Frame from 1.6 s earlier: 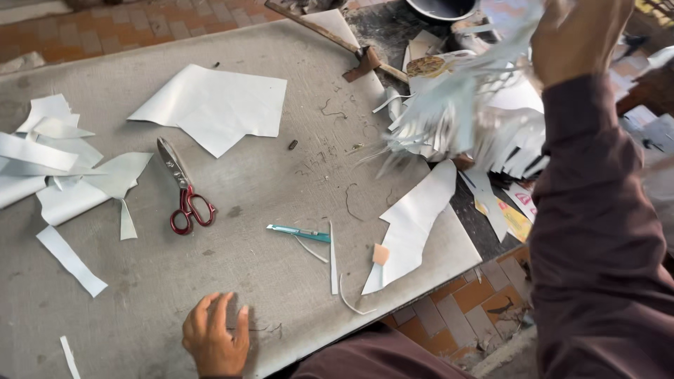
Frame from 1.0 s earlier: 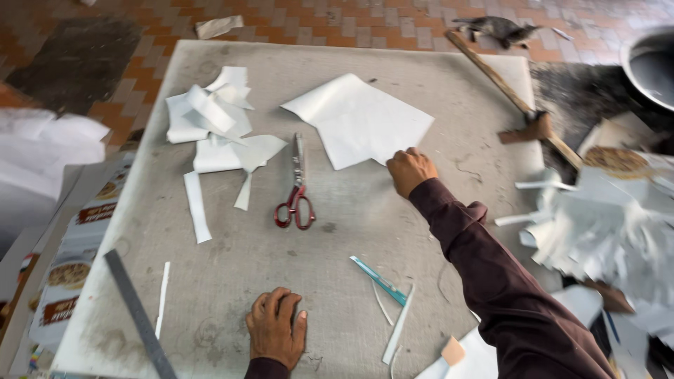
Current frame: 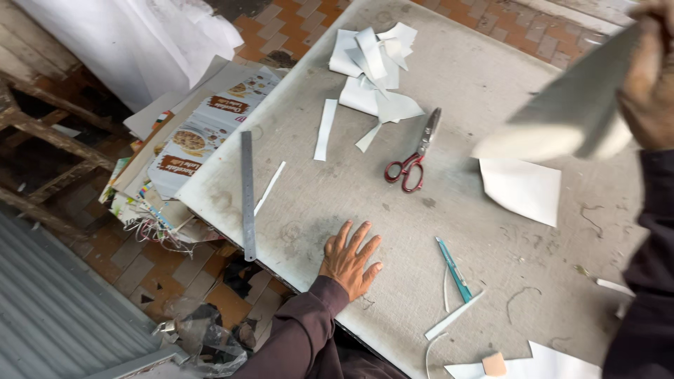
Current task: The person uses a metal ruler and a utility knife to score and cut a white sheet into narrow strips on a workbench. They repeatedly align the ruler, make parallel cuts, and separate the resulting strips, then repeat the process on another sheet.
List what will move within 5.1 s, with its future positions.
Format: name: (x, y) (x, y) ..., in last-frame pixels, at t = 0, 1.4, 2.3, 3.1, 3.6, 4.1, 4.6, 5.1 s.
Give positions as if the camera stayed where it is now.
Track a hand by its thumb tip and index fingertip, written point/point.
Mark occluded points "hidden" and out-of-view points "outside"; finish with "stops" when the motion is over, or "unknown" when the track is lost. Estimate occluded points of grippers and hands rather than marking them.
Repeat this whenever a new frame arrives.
large white rectangular sheet: (569, 105) (317, 228) (345, 238) stops
red-handled scissors: (418, 155) (442, 143) (450, 149) stops
metal ruler: (247, 196) (247, 196) (247, 196) (247, 196) (248, 191) (262, 169) (335, 217) (365, 229)
peach tailor's chalk: (494, 364) (494, 364) (494, 364) (494, 364) (494, 364) (509, 369) (470, 338) hidden
left hand: (379, 263)/(379, 234) (293, 202)/(294, 185) (296, 196)/(308, 174) (254, 174)/(234, 144) (259, 185)/(241, 182) (256, 186)/(247, 180) (342, 214)/(362, 217) (322, 207)/(321, 183)
right hand: (626, 32)/(618, 22) (425, 155)/(438, 151) (417, 266)/(432, 266) (412, 316)/(433, 302) (416, 320)/(425, 310) outside/(529, 376) (474, 337)/(484, 328) (416, 280)/(430, 273)

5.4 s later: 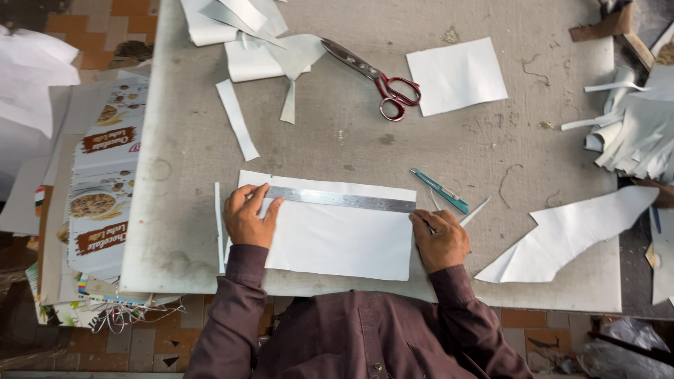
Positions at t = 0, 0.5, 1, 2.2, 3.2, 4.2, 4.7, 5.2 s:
peach tailor's chalk: hidden hidden hidden hidden hidden (320, 189) (268, 176) (302, 189)
left hand: (283, 197)/(268, 181) (266, 190)/(260, 175) (266, 195)/(264, 181) (266, 193)/(261, 177) (264, 195)/(266, 187) (337, 237)/(323, 198) (341, 237)/(322, 204) (337, 235)/(321, 199)
right hand: (413, 219)/(417, 213) (410, 219)/(412, 213) (411, 222)/(413, 216) (409, 221)/(411, 214) (407, 221)/(409, 214) (311, 187)/(312, 174) (255, 182)/(251, 172) (294, 190)/(286, 182)

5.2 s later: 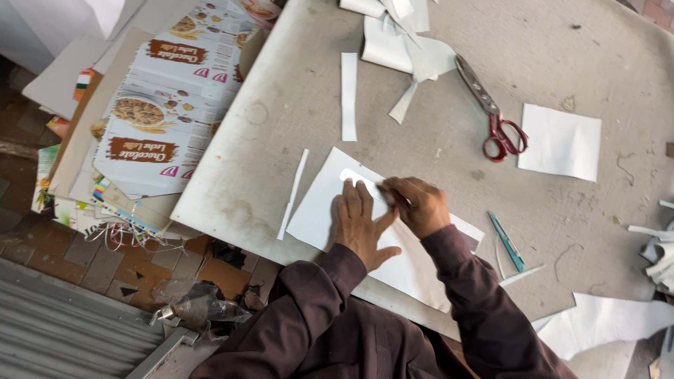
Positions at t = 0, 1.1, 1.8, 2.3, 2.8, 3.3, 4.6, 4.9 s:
large white rectangular sheet: (381, 230) (381, 230) (386, 237) (342, 233) stops
metal ruler: (409, 208) (411, 213) (571, 320) (493, 297) (424, 277) (415, 277) (412, 287) (415, 284)
peach tailor's chalk: (383, 189) hidden hidden hidden hidden (485, 277) stops
left hand: (400, 248)/(395, 206) (366, 170)/(375, 167) (367, 194)/(355, 186) (288, 203)/(292, 170) (357, 217)/(361, 203) (377, 311)/(404, 273) (414, 278)/(414, 225) (415, 280)/(418, 226)
right hand: (387, 191)/(384, 180) (451, 244)/(467, 235) (661, 345)/(639, 334) (510, 250)/(504, 241) (466, 260)/(484, 245) (429, 337)/(420, 336) (426, 351)/(421, 340) (499, 310)/(493, 302)

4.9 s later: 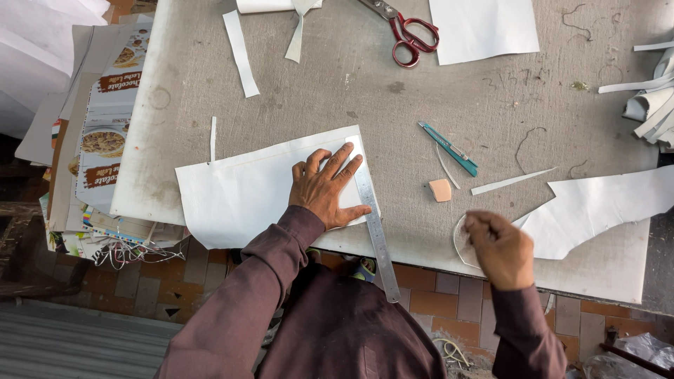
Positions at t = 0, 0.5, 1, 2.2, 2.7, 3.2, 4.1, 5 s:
teal utility knife: (449, 148) (442, 144) (426, 148) (366, 154) (374, 188) (389, 244) (409, 291) (400, 286)
right hand: (470, 223)/(466, 218) (448, 151)/(450, 140) (428, 159)/(431, 145) (369, 171)/(369, 148) (377, 208)/(375, 182) (391, 269)/(390, 241) (406, 297)/(411, 281) (398, 294)/(404, 278)

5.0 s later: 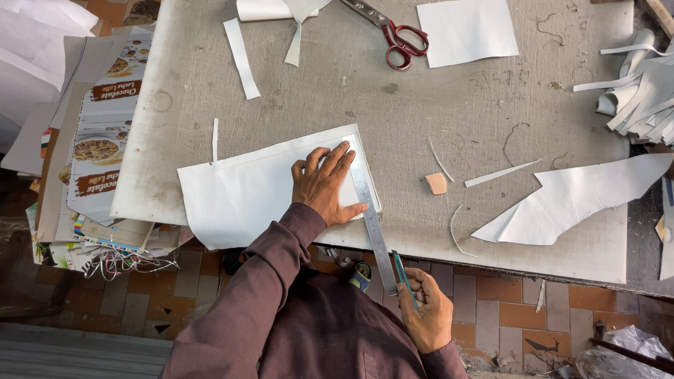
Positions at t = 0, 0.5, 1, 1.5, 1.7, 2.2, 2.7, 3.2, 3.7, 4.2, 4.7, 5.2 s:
metal ruler: (372, 216) (368, 203) (366, 196) (368, 196) (368, 196) (367, 194) (368, 196) (372, 223) (368, 217) stops
teal utility knife: (403, 278) (401, 274) (412, 218) (366, 147) (365, 145) (360, 144) (363, 157) (408, 235) (403, 265) (402, 265) (416, 256) (397, 193)
left hand: (363, 213)/(350, 156) (361, 199)/(348, 142) (361, 194)/(347, 137) (357, 195)/(347, 136) (358, 196)/(347, 137) (359, 196)/(347, 137) (354, 193)/(348, 138) (364, 214)/(349, 159) (363, 206)/(346, 157) (364, 212)/(347, 156) stops
right hand: (402, 285)/(407, 270) (400, 281)/(405, 266) (409, 230)/(417, 215) (364, 152)/(365, 135) (363, 150)/(363, 134) (363, 152)/(361, 134) (368, 163)/(362, 146) (404, 240)/(408, 231) (392, 269)/(394, 261) (391, 269)/(393, 262) (412, 263)/(411, 255) (394, 200)/(399, 188)

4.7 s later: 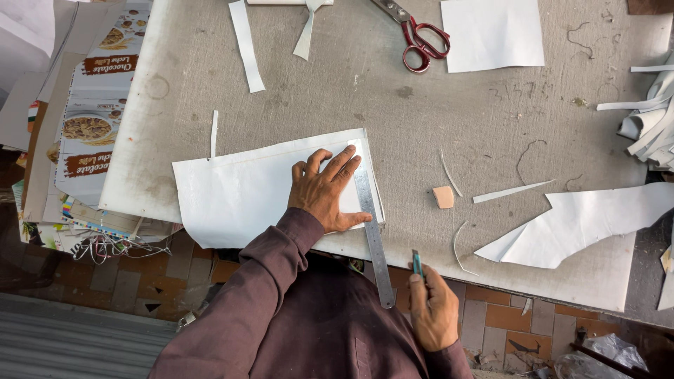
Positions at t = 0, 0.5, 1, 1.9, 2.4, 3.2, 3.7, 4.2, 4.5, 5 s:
teal utility knife: (418, 268) (404, 204) (376, 165) (370, 157) (368, 169) (400, 274) (392, 281) (390, 283) (389, 282) (398, 282)
right hand: (413, 276)/(412, 267) (401, 211)/(406, 198) (378, 174)/(381, 157) (369, 164)/(371, 150) (368, 177)/(369, 163) (398, 283)/(400, 266) (379, 288)/(391, 274) (378, 287)/(384, 278) (378, 288)/(384, 278) (388, 286)/(395, 278)

